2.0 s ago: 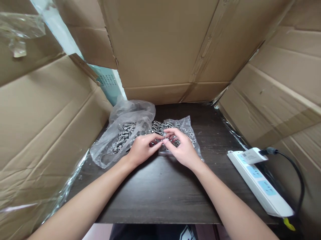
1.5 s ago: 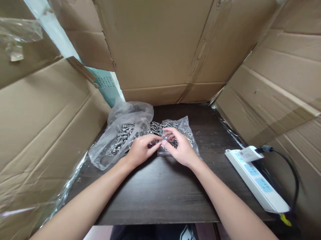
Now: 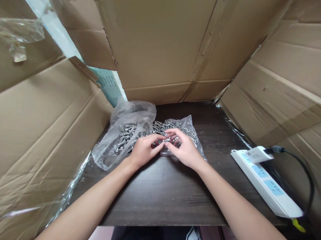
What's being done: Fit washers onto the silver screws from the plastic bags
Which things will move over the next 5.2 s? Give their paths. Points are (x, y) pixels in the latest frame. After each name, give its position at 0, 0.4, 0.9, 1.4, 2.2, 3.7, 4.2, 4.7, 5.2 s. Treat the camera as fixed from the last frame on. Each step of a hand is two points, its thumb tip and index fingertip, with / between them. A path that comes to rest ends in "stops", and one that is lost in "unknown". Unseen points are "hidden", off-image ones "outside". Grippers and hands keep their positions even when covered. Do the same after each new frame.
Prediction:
right hand: (166, 143)/(164, 134) (167, 143)/(164, 135) (168, 145)/(163, 134) (171, 138)/(165, 134) (166, 144)/(164, 134) (167, 144)/(164, 134) (171, 137)/(167, 134) (169, 140)/(164, 137) (169, 142)/(164, 136)

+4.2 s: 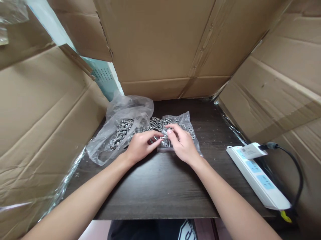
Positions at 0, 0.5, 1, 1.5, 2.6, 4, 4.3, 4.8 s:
right hand: (168, 132)/(164, 129) (166, 135)/(161, 132) (166, 137)/(161, 131) (167, 134)/(161, 132) (165, 136)/(161, 133) (165, 138)/(162, 132) stops

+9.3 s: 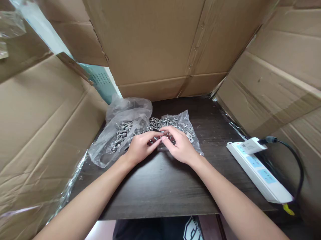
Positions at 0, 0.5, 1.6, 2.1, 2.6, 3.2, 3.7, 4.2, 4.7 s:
small silver washer: (163, 137) (164, 137) (163, 138) (165, 137) (164, 137) (174, 133) (164, 136) (164, 138) (165, 136)
right hand: (163, 138)/(160, 133) (163, 139)/(160, 131) (165, 138)/(159, 134) (165, 139)/(159, 132) (167, 138)/(161, 131) (173, 134)/(166, 125) (166, 137)/(161, 132) (166, 138)/(160, 132) (166, 134)/(161, 132)

